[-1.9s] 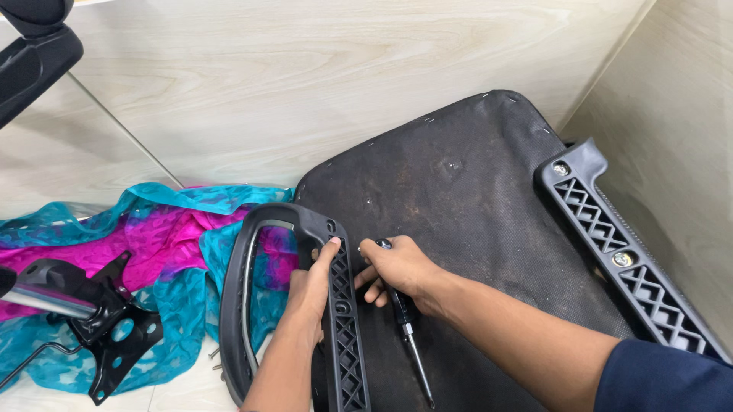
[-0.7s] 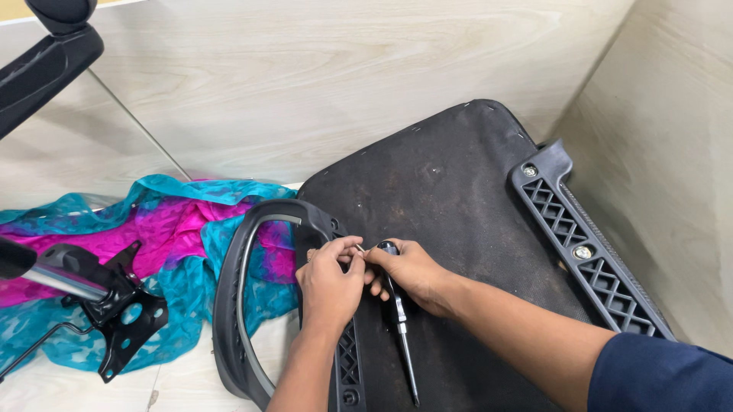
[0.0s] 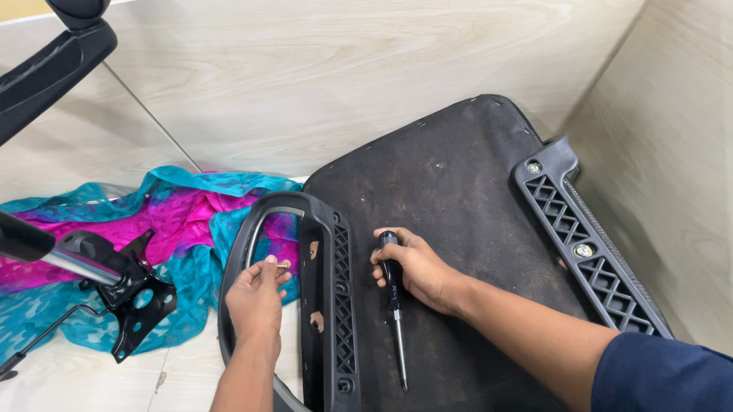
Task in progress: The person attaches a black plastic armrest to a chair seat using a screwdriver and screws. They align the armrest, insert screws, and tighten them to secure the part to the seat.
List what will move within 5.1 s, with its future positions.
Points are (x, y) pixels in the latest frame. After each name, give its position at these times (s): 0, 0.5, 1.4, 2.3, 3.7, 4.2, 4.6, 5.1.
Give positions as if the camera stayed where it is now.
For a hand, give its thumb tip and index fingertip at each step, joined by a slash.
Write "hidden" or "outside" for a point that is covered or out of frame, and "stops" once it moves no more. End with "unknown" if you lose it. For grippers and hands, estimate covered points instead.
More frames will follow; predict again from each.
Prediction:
black-handled screwdriver: (395, 309) (398, 311) (371, 329) (366, 345) (345, 346) (349, 349) (352, 353) (386, 369)
black plastic loop armrest: (341, 288) (341, 288) (341, 288) (341, 288) (333, 307) (333, 310) (331, 309) (345, 300)
small metal screw: (282, 264) (277, 284) (225, 307) (212, 332) (205, 345) (198, 349) (193, 352) (245, 323)
left hand: (272, 258)/(274, 263) (277, 291)/(278, 281) (226, 315)/(218, 312) (211, 343)/(210, 338) (204, 355)/(200, 349) (207, 351)/(195, 348) (201, 348)/(194, 340) (251, 317)/(242, 300)
right hand: (377, 252)/(373, 233) (378, 258)/(378, 236) (346, 284)/(355, 248) (334, 291)/(337, 258) (303, 304)/(343, 269) (306, 307)/(346, 268) (312, 291)/(346, 268) (369, 316)/(391, 266)

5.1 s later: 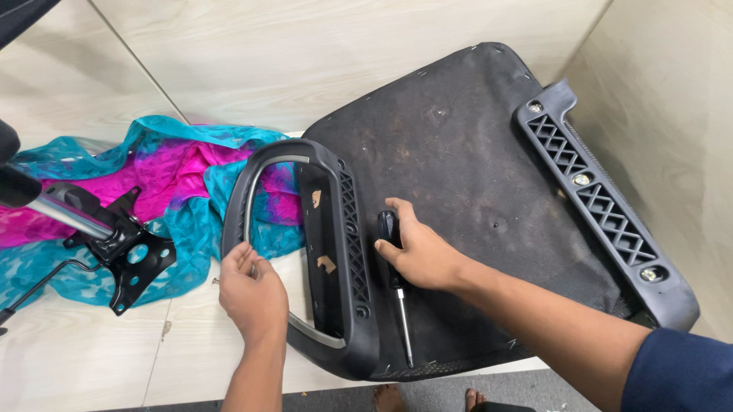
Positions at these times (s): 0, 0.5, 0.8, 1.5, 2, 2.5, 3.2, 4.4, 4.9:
black-handled screwdriver: (397, 287) (510, 269) (527, 223) (521, 240) (524, 229) (521, 222) (562, 208) (592, 181) (595, 181)
black plastic loop armrest: (352, 231) (417, 210) (453, 211) stops
black plastic loop armrest: (582, 179) (582, 179) (582, 179) (551, 161) (547, 162) (551, 156) (545, 159) (531, 161) (525, 163)
left hand: (258, 261)/(246, 248) (417, 222)/(395, 215) (501, 210)/(480, 206) (470, 220)/(463, 221) (471, 217)/(463, 219) (468, 207)/(457, 210) (518, 184)/(483, 172) (581, 169)/(509, 126) (584, 166)/(510, 128)
right hand: (378, 241)/(391, 197) (478, 233)/(479, 203) (527, 226)/(507, 198) (572, 179)/(612, 137) (587, 169)/(574, 204) (581, 161)/(567, 193) (589, 163)/(577, 188) (576, 168)/(552, 202) (575, 170)/(554, 196)

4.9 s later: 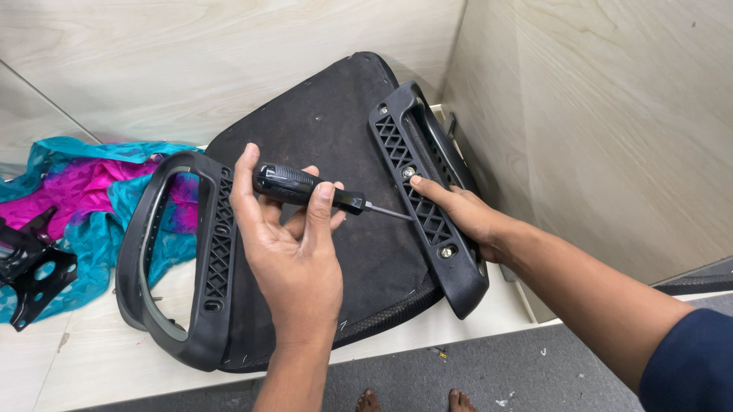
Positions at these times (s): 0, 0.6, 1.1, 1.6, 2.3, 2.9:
black-handled screwdriver: (349, 201) (381, 216) (382, 219) (392, 215) (384, 214) (380, 222)
black plastic loop armrest: (409, 173) (407, 172) (402, 172) (399, 173) (398, 174) (392, 169)
left hand: (324, 187)/(250, 148) (365, 199)/(294, 146) (367, 203)/(298, 147) (390, 201)/(316, 130) (382, 166)/(358, 132) (398, 197)/(353, 159)
right hand: (418, 183)/(423, 208) (415, 177)/(418, 209) (411, 179)/(426, 208) (409, 179)/(419, 206) (405, 179)/(402, 208) (395, 178)/(405, 205)

